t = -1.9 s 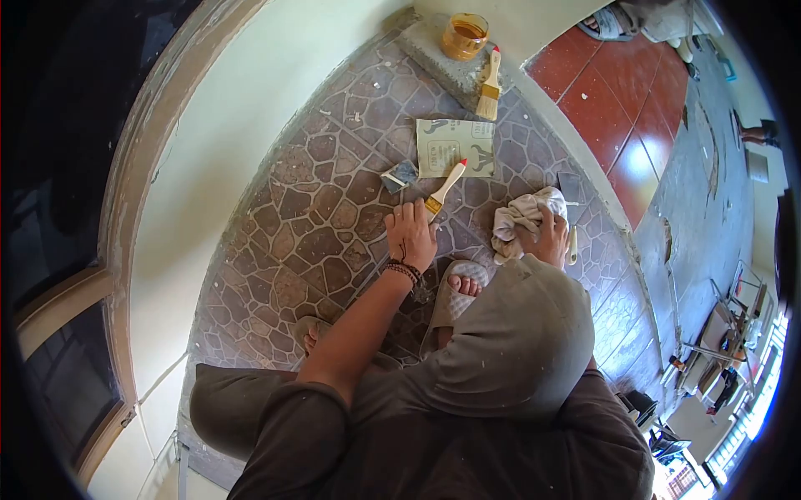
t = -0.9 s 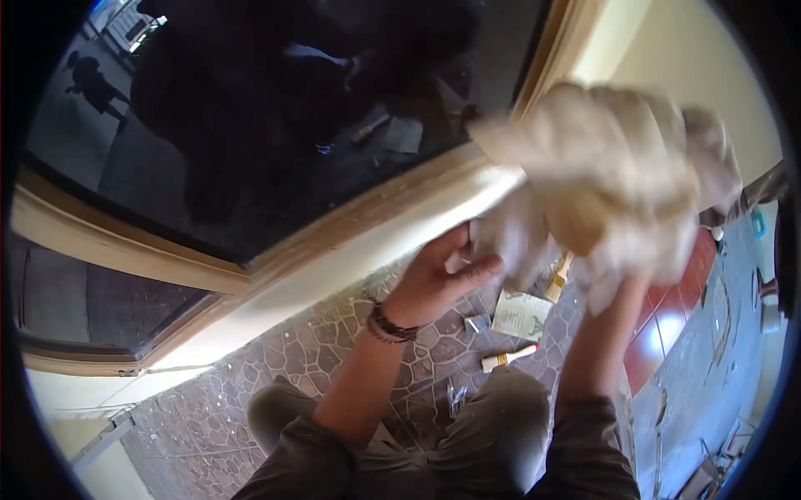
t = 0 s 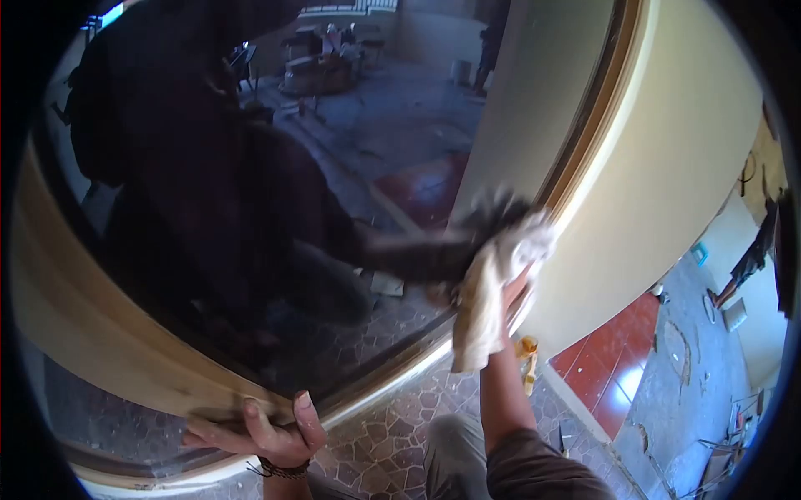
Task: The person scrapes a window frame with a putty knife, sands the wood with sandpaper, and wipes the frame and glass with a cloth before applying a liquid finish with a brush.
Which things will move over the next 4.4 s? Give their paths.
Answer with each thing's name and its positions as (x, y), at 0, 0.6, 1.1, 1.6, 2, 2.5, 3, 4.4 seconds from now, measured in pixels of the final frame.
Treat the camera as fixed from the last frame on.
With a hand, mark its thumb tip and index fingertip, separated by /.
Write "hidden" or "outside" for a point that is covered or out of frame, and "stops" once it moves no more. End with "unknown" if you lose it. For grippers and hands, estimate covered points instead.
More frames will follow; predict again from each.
off-white cloth rag: (501, 281) outside hidden hidden hidden hidden (327, 402) (279, 452)
left hand: (296, 397)/(238, 397) (291, 401)/(239, 397) (310, 409)/(249, 395) (308, 414)/(255, 402) outside outside outside outside

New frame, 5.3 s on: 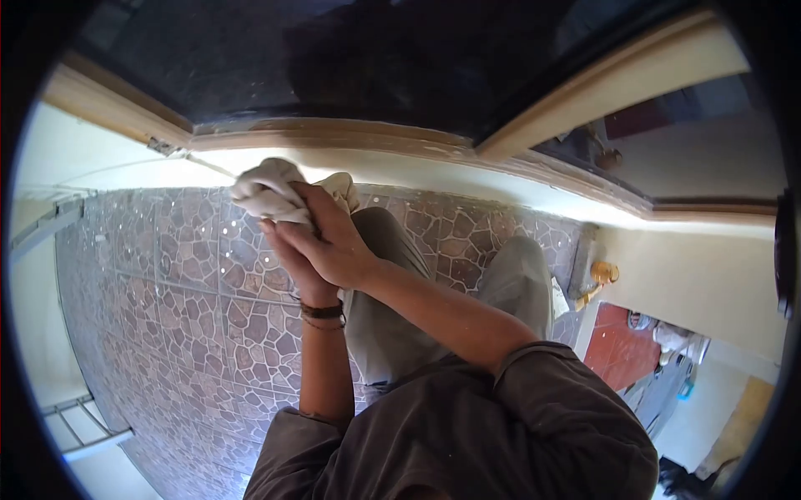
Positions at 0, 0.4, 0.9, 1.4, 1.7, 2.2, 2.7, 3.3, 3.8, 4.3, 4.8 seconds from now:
off-white cloth rag: (285, 194) (488, 172) (558, 286) (494, 229) (572, 242) (513, 248) (522, 298) (507, 296) (517, 310) (540, 326) (554, 323)
red-tipped wooden paintbrush: (587, 296) (587, 296) (587, 296) (587, 296) (587, 296) (587, 296) (591, 305) (535, 330) (547, 295) (564, 343) (570, 358)
red-tipped wooden paintbrush: hidden hidden hidden (527, 327) (527, 327) (527, 327) (527, 327) (527, 327) (544, 292) (566, 334) (575, 336)
printed sandpaper sheet: (558, 300) (558, 300) (558, 300) (558, 300) (558, 300) (558, 300) (558, 300) (558, 300) (564, 310) (562, 347) (571, 348)
small folded dark sandpaper piece: hidden hidden hidden (525, 289) (525, 289) (525, 289) (525, 289) (525, 289) (531, 302) (547, 340) (546, 339)
left hand: (266, 228)/(268, 204) (489, 181)/(464, 148) (557, 267)/(573, 244) (492, 222)/(496, 212) (592, 228)/(599, 223) (493, 256)/(503, 244) (519, 302)/(524, 280) (497, 304)/(511, 277) (515, 314)/(523, 294) (535, 334)/(547, 321) (593, 290)/(604, 258)
right hand: (282, 225)/(289, 184) (502, 238)/(501, 227) (583, 308)/(584, 293) (606, 365)/(618, 349) (612, 358)/(620, 345) (589, 326)/(585, 327) (589, 308)/(584, 310) (533, 331)/(538, 325) (542, 298)/(553, 288) (558, 342)/(562, 340) (565, 354)/(559, 355)

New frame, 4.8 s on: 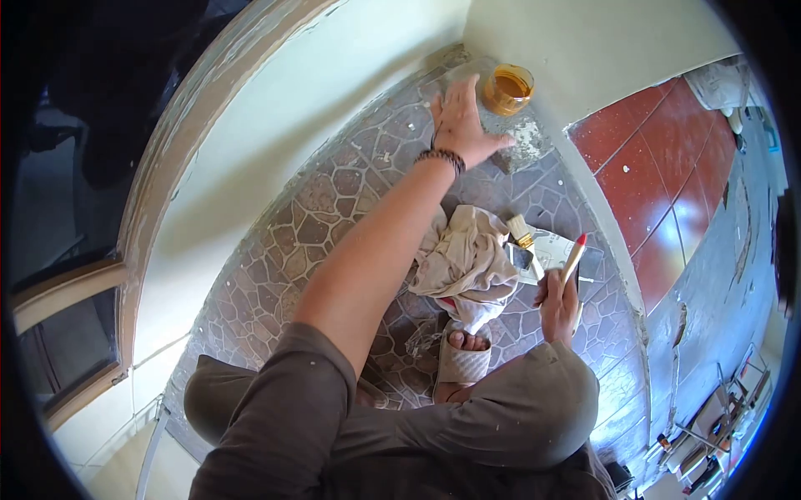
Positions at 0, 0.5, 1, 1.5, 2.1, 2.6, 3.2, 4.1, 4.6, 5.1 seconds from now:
red-tipped wooden paintbrush: (567, 272) (494, 286) (497, 283) (498, 281) (498, 278) (578, 234) hidden (65, 193) (55, 266) (94, 236)
plastic cup of brown finish: (507, 90) (508, 87) (507, 89) (507, 93) (498, 109) (346, 168) (120, 271) (149, 249) (190, 218) (194, 209)
left hand: (510, 137)/(471, 77) (519, 126)/(496, 62) (527, 118)/(484, 75) (522, 119)/(493, 78) (511, 132)/(487, 95) (387, 222)/(339, 121) (139, 300)/(100, 244) (171, 266)/(130, 223) (216, 234)/(162, 186) (219, 224)/(167, 181)
right hand: (550, 274)/(545, 277) (476, 296)/(494, 261) (477, 291)/(499, 261) (477, 291)/(500, 261) (490, 285)/(503, 262) (575, 230)/(557, 236) unknown

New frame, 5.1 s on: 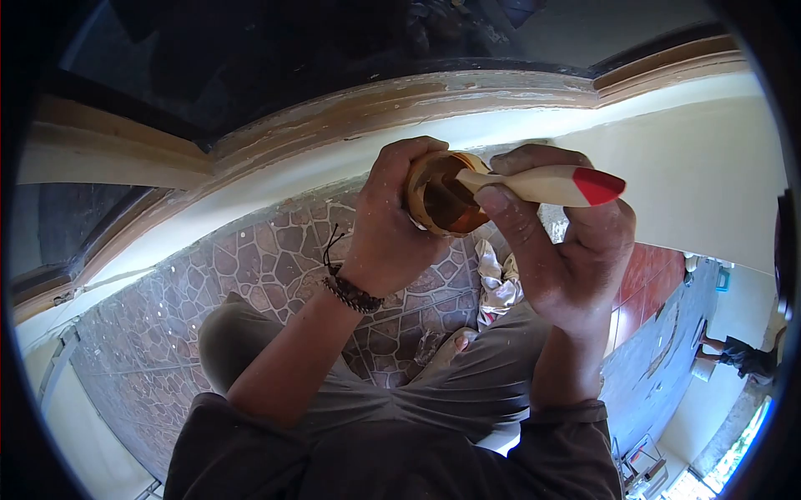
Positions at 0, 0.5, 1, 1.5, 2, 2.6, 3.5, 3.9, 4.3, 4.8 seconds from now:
red-tipped wooden paintbrush: (501, 186) (496, 187) (487, 195) (483, 196) (490, 210) (459, 233) (486, 210) (484, 211) (497, 203) (547, 207)
plastic cup of brown finish: (448, 194) (446, 190) (451, 186) (448, 182) (457, 185) (442, 177) (448, 178) stops
left hand: (463, 222)/(438, 147) (463, 220)/(432, 145) (455, 219)/(431, 150) (447, 220)/(423, 144) (456, 225)/(435, 147) (451, 216)/(417, 128) (455, 221)/(425, 134) (446, 219)/(418, 132) (447, 220)/(420, 135) (447, 220)/(424, 140)
right hand: (491, 201)/(503, 171) (503, 205)/(516, 176) (487, 220)/(494, 186) (512, 215)/(536, 198) (486, 240)/(493, 207) (461, 291)/(492, 269) (511, 299)/(509, 285) (505, 296)/(501, 294) (519, 286)/(517, 279) (580, 245)/(616, 229)

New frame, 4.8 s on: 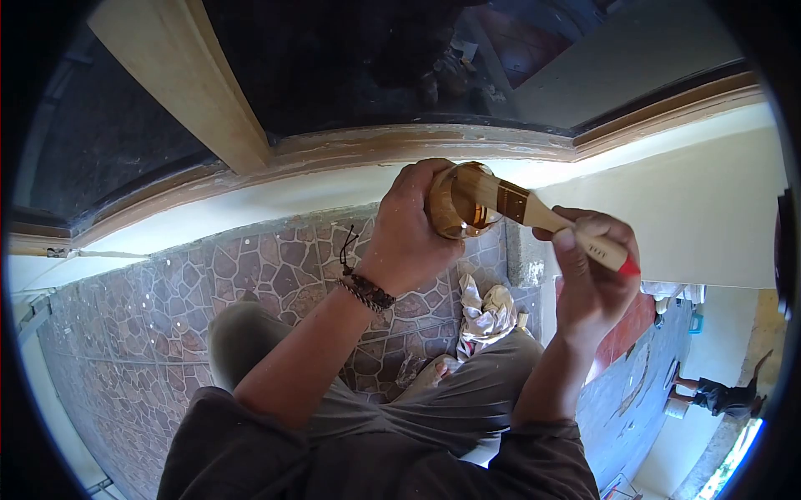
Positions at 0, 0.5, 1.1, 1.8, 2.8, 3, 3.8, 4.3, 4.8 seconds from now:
red-tipped wooden paintbrush: (534, 211) (554, 205) (619, 185) (597, 152) (592, 147) (602, 149) stops
plastic cup of brown finish: (464, 201) (482, 208) (486, 231) (477, 238) stops
left hand: (459, 231)/(451, 170) (480, 239)/(470, 172) (496, 265)/(489, 206) (485, 269)/(479, 209) (477, 267)/(473, 205) stops
right hand: (556, 235)/(578, 223) (578, 206)/(566, 196) (627, 187)/(636, 183) (596, 156)/(601, 147) (591, 149)/(596, 143) (601, 148)/(608, 143) stops

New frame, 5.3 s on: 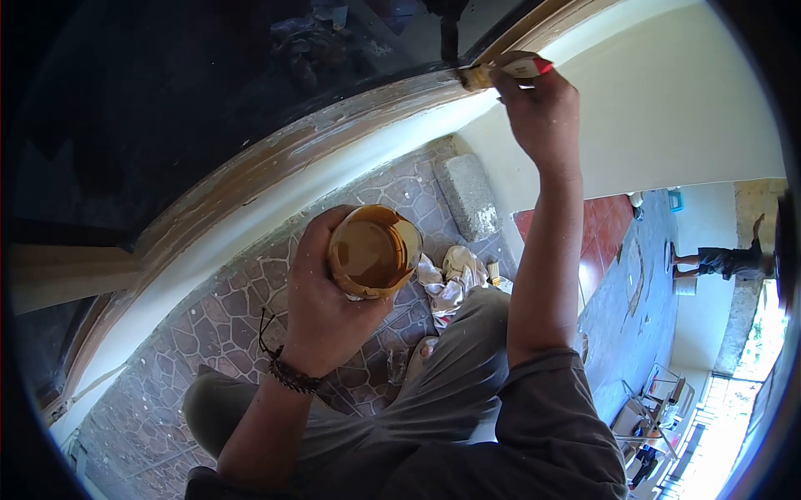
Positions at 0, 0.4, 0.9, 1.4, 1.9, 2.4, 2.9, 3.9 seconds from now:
red-tipped wooden paintbrush: (501, 74) (508, 69) (497, 72) (506, 70) (504, 66) (510, 66) (504, 65) (483, 72)
right hand: (498, 73)/(500, 65) (505, 68)/(508, 60) (503, 70)/(503, 62) (505, 69)/(507, 59) (508, 68)/(510, 58) (510, 63)/(518, 63) (506, 64)/(507, 53) (482, 73)/(483, 61)

